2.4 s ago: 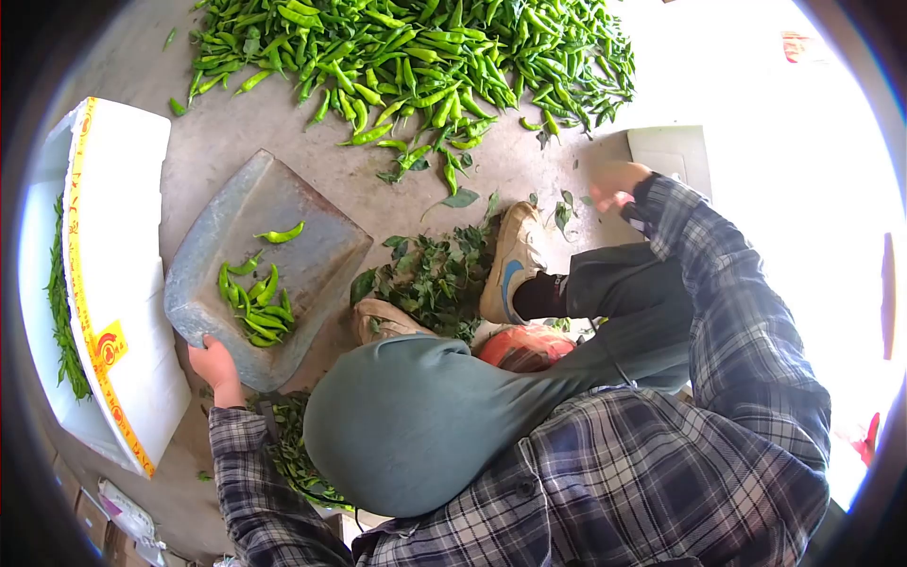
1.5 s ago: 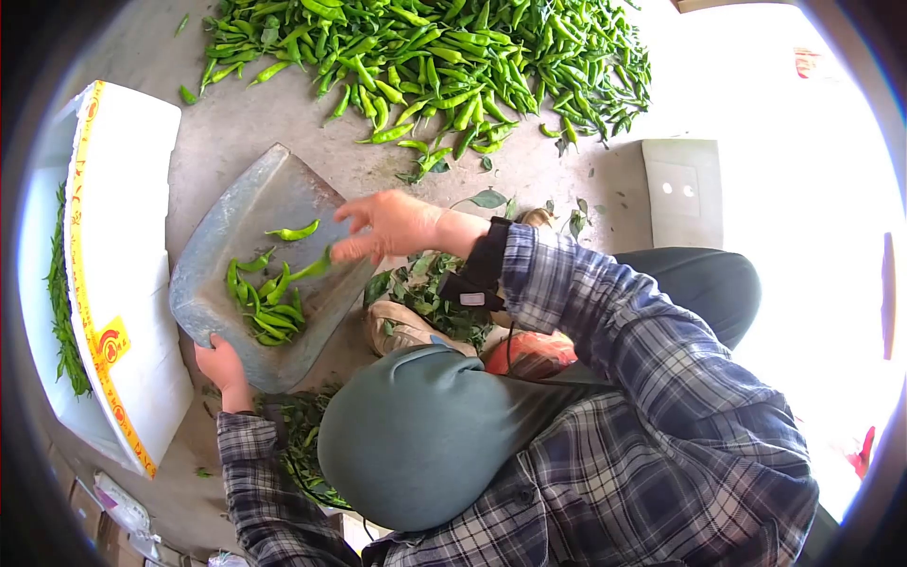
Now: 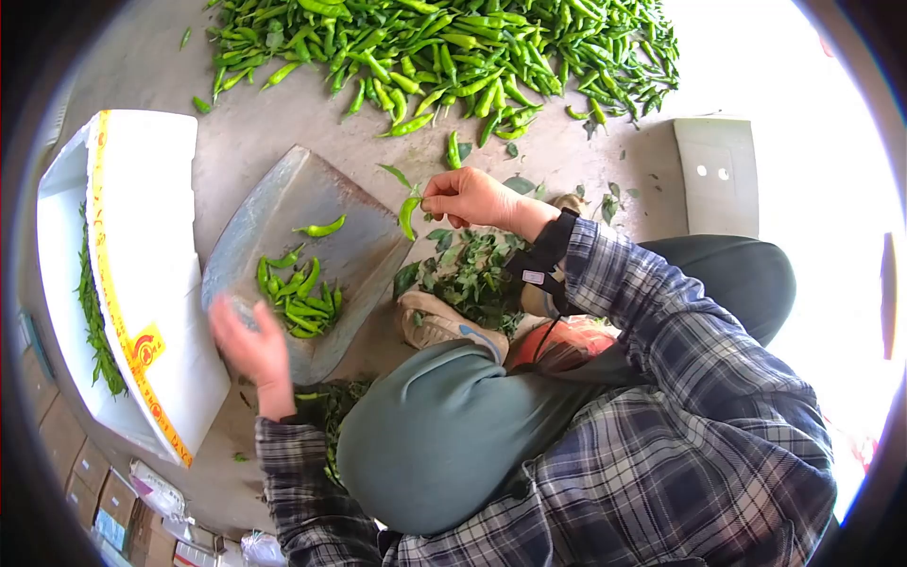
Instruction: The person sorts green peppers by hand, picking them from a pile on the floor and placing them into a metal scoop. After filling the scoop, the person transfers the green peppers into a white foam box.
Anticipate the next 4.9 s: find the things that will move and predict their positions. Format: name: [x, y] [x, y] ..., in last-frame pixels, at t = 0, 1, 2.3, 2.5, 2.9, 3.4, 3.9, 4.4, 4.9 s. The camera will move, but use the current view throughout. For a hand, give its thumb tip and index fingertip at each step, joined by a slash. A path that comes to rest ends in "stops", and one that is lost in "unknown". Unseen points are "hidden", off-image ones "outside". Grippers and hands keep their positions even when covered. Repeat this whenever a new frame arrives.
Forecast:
green pepper with leafy stem: [408, 215] [402, 282] hidden hidden hidden hidden hidden hidden hidden
handful of green peppers: hidden hidden [402, 113] [402, 113] [380, 95] [363, 135] [333, 229] stops
bunch of green peppers: hidden hidden hidden hidden hidden hidden hidden [352, 90] [363, 132]
left hand: [262, 306]/[239, 295] [398, 269]/[395, 262] [247, 332]/[223, 332] stops
right hand: [427, 208]/[431, 214] [423, 243]/[425, 236] [441, 190]/[440, 185] [411, 157]/[411, 144] [376, 120]/[372, 88] [362, 161]/[370, 126] [421, 168]/[411, 154] [356, 105]/[348, 74] [398, 129]/[388, 113]

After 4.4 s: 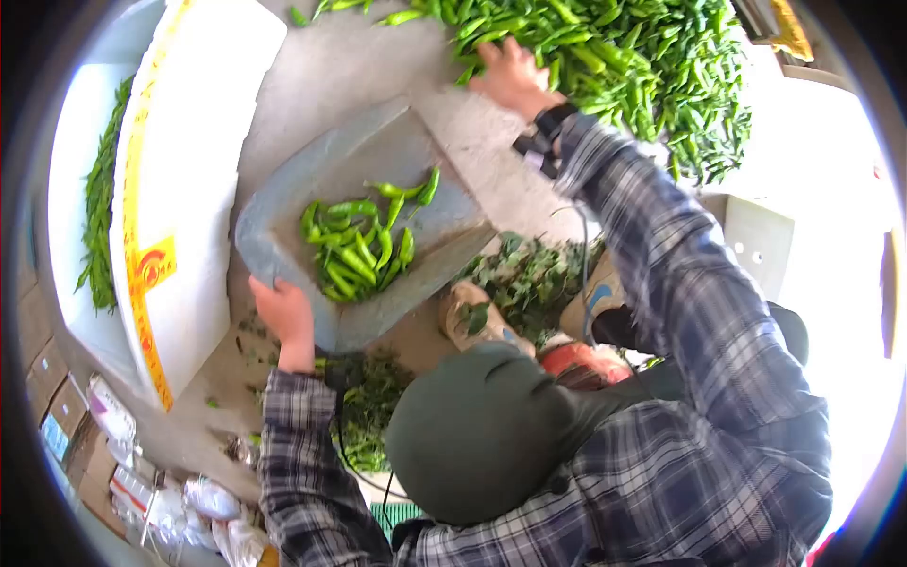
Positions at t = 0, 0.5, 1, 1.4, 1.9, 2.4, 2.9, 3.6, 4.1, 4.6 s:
gray metal scoop: [360, 227] [366, 221] [363, 220] [362, 221] [364, 222] [365, 221] [365, 222] [362, 224] [363, 226] [393, 236]
bunch of green peppers: [475, 64] [473, 109] [478, 113] [391, 206] [391, 206] [391, 206] [391, 206] hidden hidden hidden
light green pepper: hidden [441, 84] [441, 84] [441, 84] [441, 84] [428, 122] hidden hidden hidden hidden
left hand: [275, 279]/[251, 272] [277, 277]/[256, 271] [276, 278]/[253, 271] [277, 278]/[252, 273] [277, 279]/[252, 272] [276, 279]/[251, 274] [275, 279]/[251, 273] [279, 276]/[261, 269] [279, 276]/[262, 270] [382, 269]/[354, 232]
right hand: [481, 81]/[483, 47] [519, 122]/[512, 102] [486, 121]/[481, 108] [447, 155]/[446, 125] [489, 121]/[492, 104] [445, 116]/[442, 110] [502, 60]/[500, 43] [469, 85]/[471, 77] [511, 48]/[510, 46] [505, 225]/[501, 227]

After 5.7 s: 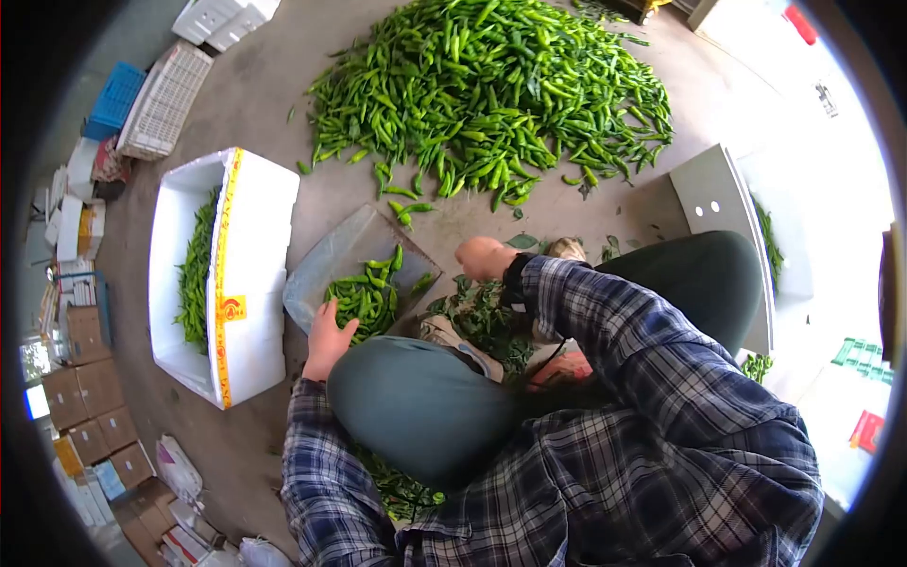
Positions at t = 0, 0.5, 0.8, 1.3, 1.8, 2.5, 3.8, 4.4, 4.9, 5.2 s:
small bunch of green peppers: [407, 213] [397, 210] [405, 218] [385, 218] hidden hidden hidden hidden hidden hidden
thin green pepper: hidden hidden hidden [389, 216] [734, 123] hidden hidden hidden hidden hidden
small pointed green pepper: hidden hidden hidden hidden hidden hidden [449, 144] [621, 250] [652, 220] [752, 112]
left hand: [352, 323]/[331, 301] [313, 331]/[301, 335] stops
right hand: [468, 269]/[464, 266] [398, 222]/[405, 207] [406, 225]/[412, 214] [387, 226]/[391, 218] [723, 131]/[733, 122] [413, 126]/[406, 118] [446, 152]/[448, 143] [625, 246]/[638, 250] [643, 205]/[649, 208] [751, 127]/[754, 123]

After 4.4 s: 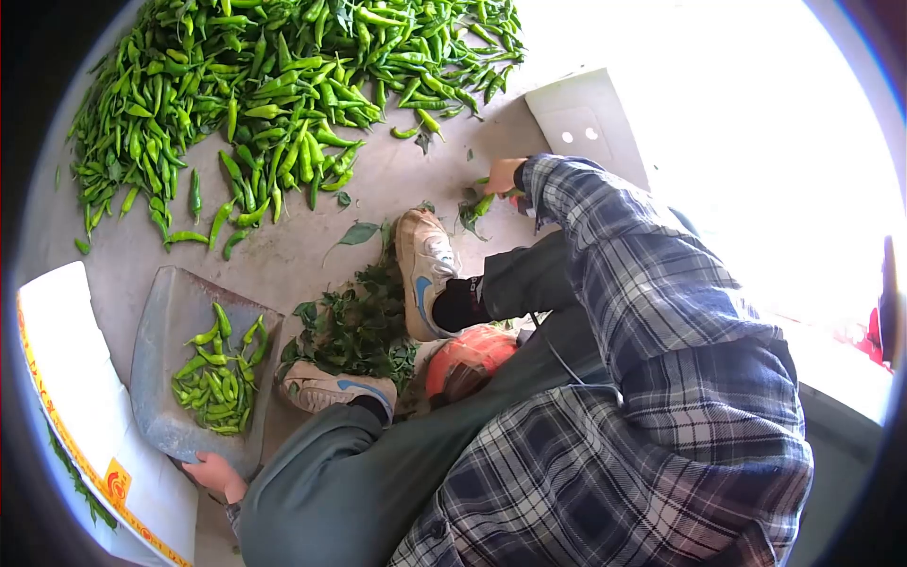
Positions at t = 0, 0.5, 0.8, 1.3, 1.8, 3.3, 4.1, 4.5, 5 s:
small pointed green pepper: [482, 203] [525, 167] [650, 38] hidden hidden hidden hidden hidden hidden
handful of long green peppers: hidden hidden hidden hidden hidden hidden hidden [177, 233] [159, 272]
right hand: [487, 198]/[504, 198] [511, 150]/[517, 152] [646, 52]/[649, 49] [663, 68]/[673, 71] [340, 338]/[326, 331] [207, 217]/[197, 213] [167, 230]/[158, 206] [207, 191]/[206, 183] [206, 295]/[191, 282]

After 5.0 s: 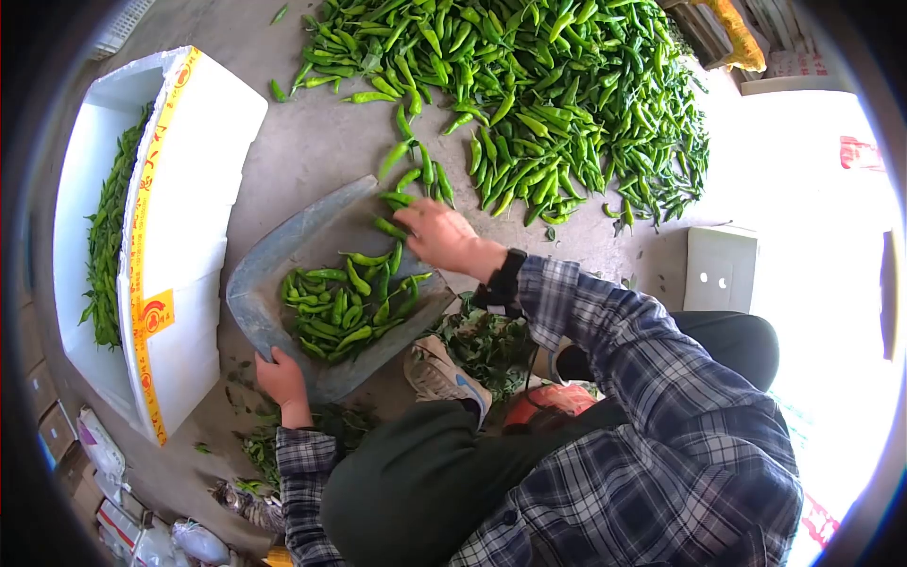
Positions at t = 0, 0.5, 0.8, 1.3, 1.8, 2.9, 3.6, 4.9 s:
handful of long green peppers: [422, 173] [422, 173] [422, 173] [407, 193] [374, 219] hidden hidden hidden
right hand: [418, 230]/[409, 209] [439, 263]/[438, 238] [409, 276]/[407, 256] [417, 218]/[408, 189] [365, 217]/[375, 195] [434, 266]/[435, 251] [454, 197]/[445, 172] [463, 176]/[485, 163]

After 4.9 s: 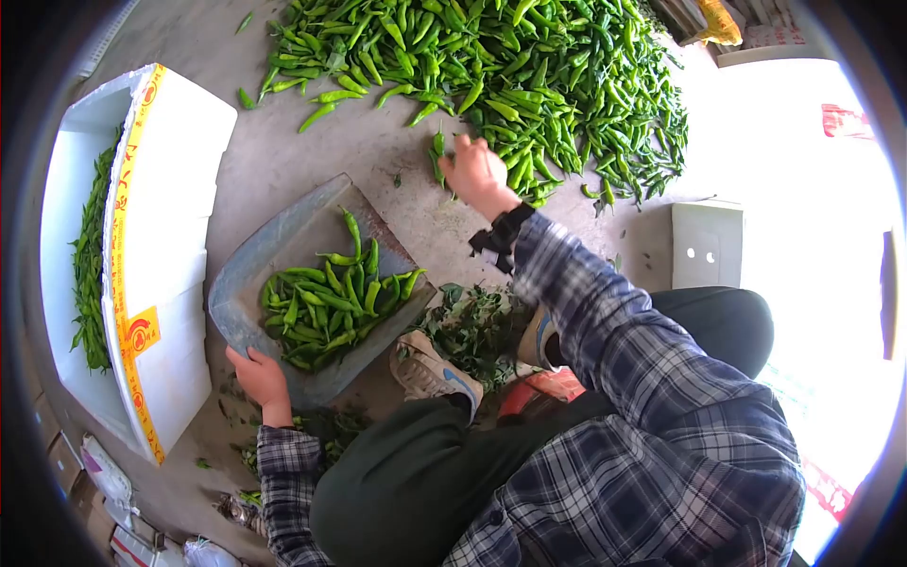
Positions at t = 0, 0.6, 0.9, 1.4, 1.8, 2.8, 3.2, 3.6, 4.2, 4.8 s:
wrinkled dark green pepper: hidden [410, 160] [410, 160] [410, 160] [410, 160] [407, 162] [376, 214] hidden hidden hidden
right hand: [434, 166]/[455, 152] [441, 182]/[455, 165] [443, 176]/[450, 161] [440, 187]/[441, 171] [430, 193]/[424, 179] [422, 180]/[431, 159] [399, 227]/[404, 208] [408, 189]/[408, 186] [434, 189]/[442, 164] [483, 167]/[479, 161]

